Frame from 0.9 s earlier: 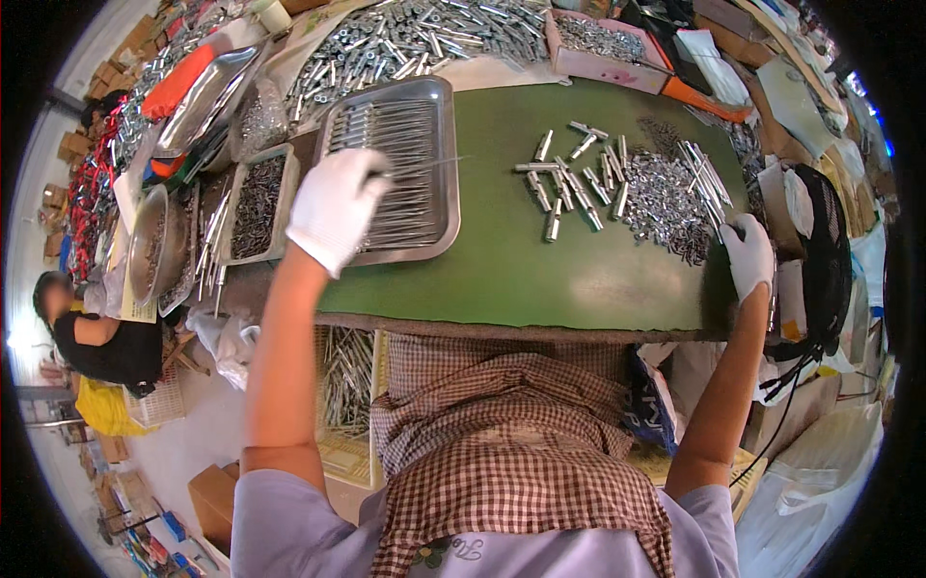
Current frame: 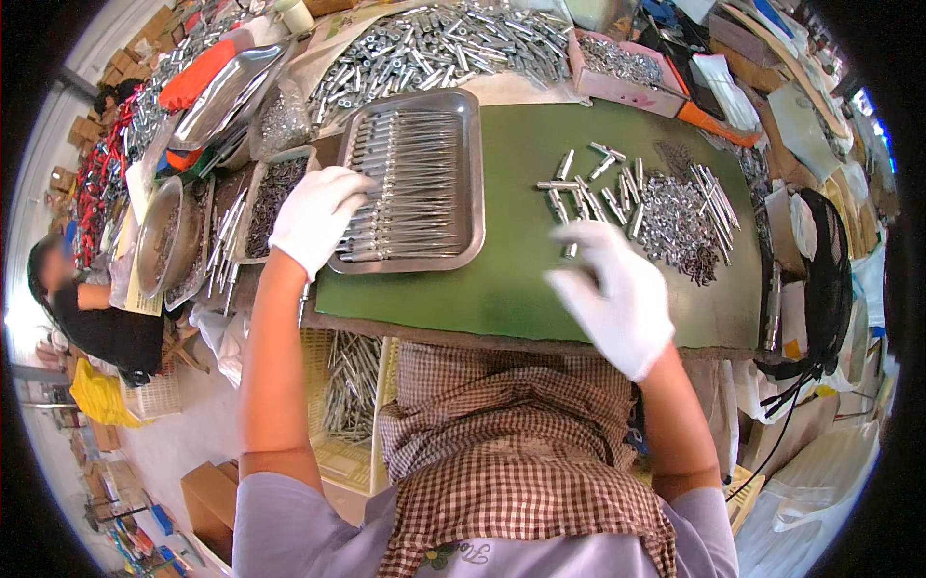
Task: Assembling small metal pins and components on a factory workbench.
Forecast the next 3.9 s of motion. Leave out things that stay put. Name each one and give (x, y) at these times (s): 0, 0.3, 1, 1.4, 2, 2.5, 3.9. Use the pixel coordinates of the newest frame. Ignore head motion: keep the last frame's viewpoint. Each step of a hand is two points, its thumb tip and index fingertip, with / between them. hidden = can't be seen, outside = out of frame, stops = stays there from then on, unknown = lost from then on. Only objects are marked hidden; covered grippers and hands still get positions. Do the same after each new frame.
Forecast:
long thin metal pin: hidden hidden (406, 199) (482, 185) (635, 309) (649, 317) (652, 314)
left hand: (359, 200)/(364, 191) (374, 201)/(380, 196) (364, 208)/(375, 199) (364, 203)/(373, 192) (566, 254)/(565, 236) (613, 316)/(623, 301) (611, 319)/(613, 309)
right hand: (561, 269)/(564, 241) (421, 222)/(429, 221) (420, 217)/(433, 207) (491, 206)/(484, 183) (646, 318)/(646, 307) (663, 327)/(665, 317) (702, 295)/(708, 285)

